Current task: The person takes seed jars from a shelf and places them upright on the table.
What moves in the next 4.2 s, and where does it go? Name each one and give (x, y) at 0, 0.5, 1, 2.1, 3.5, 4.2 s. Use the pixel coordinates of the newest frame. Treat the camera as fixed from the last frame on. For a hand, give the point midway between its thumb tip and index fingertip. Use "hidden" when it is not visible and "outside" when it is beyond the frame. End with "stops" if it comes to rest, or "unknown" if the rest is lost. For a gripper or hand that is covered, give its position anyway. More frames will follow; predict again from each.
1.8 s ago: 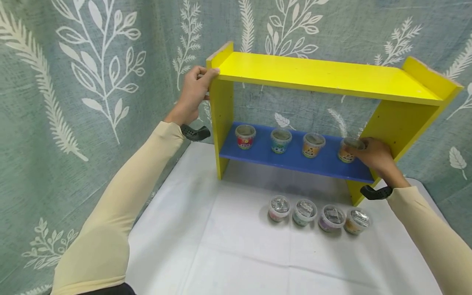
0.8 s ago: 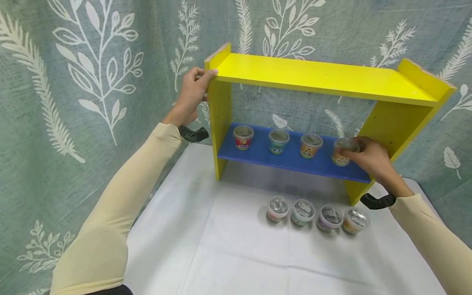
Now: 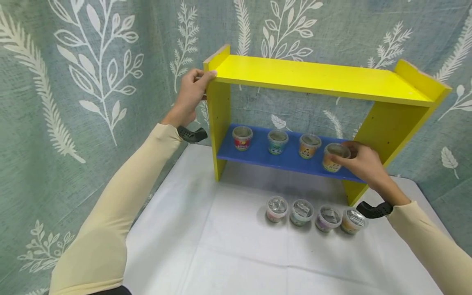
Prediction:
seed jar with orange label: (334, 157) (327, 160) (320, 162) (298, 164) (264, 178) (251, 188)
right hand: (325, 150) (318, 153) (310, 156) (287, 159) (253, 175) (241, 186)

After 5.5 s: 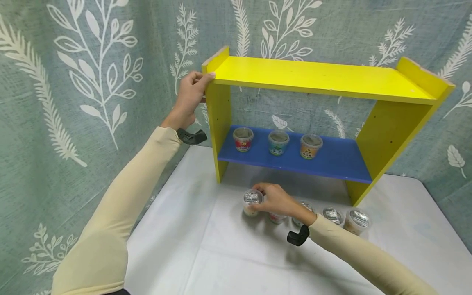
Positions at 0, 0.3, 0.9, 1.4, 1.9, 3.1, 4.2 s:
right hand: (241, 199) (242, 200) (242, 202) (246, 196) (260, 176) (295, 142) (303, 139)

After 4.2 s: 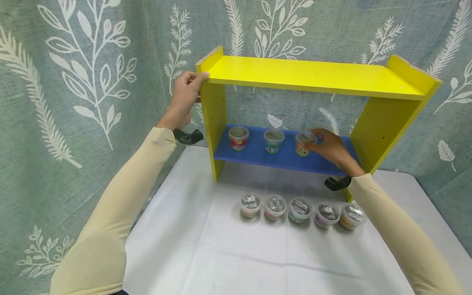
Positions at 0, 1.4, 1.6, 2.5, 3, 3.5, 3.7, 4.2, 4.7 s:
seed jar with orange label: (305, 144) (306, 145) (307, 145) (303, 151) (293, 156) (283, 159) (279, 159) (269, 161) (259, 166)
right hand: (297, 137) (299, 136) (301, 137) (296, 145) (284, 150) (275, 153) (271, 155) (261, 157) (250, 161)

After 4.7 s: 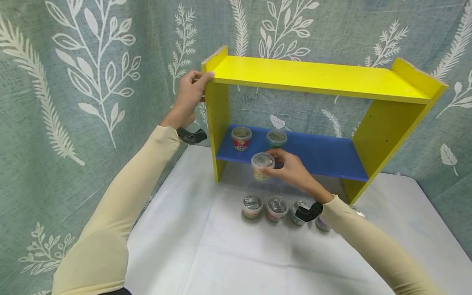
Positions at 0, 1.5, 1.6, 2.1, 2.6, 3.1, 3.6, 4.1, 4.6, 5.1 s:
seed jar with orange label: (262, 166) (235, 183) (233, 185) (229, 192) (229, 196) (230, 198) stops
right hand: (253, 161) (226, 180) (224, 182) (220, 188) (220, 192) (220, 194) (221, 195) (223, 188) (236, 168) (252, 146)

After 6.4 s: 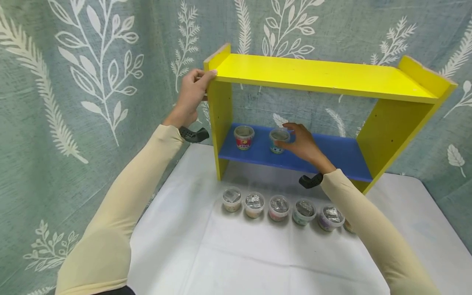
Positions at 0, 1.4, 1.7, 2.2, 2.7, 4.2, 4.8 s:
seed jar with teal label: (278, 141) (279, 142) (278, 144) (276, 148) (269, 153) (246, 175) (240, 188)
right hand: (270, 133) (270, 136) (269, 138) (267, 142) (261, 148) (238, 172) (231, 185)

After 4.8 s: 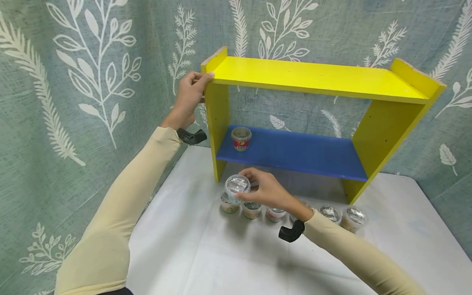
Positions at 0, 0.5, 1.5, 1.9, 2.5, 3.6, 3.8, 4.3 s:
seed jar with teal label: (237, 188) (234, 199) (234, 216) (233, 220) (231, 224) stops
right hand: (229, 186) (227, 196) (224, 212) (223, 217) (221, 220) (227, 197) (230, 186) (233, 163)

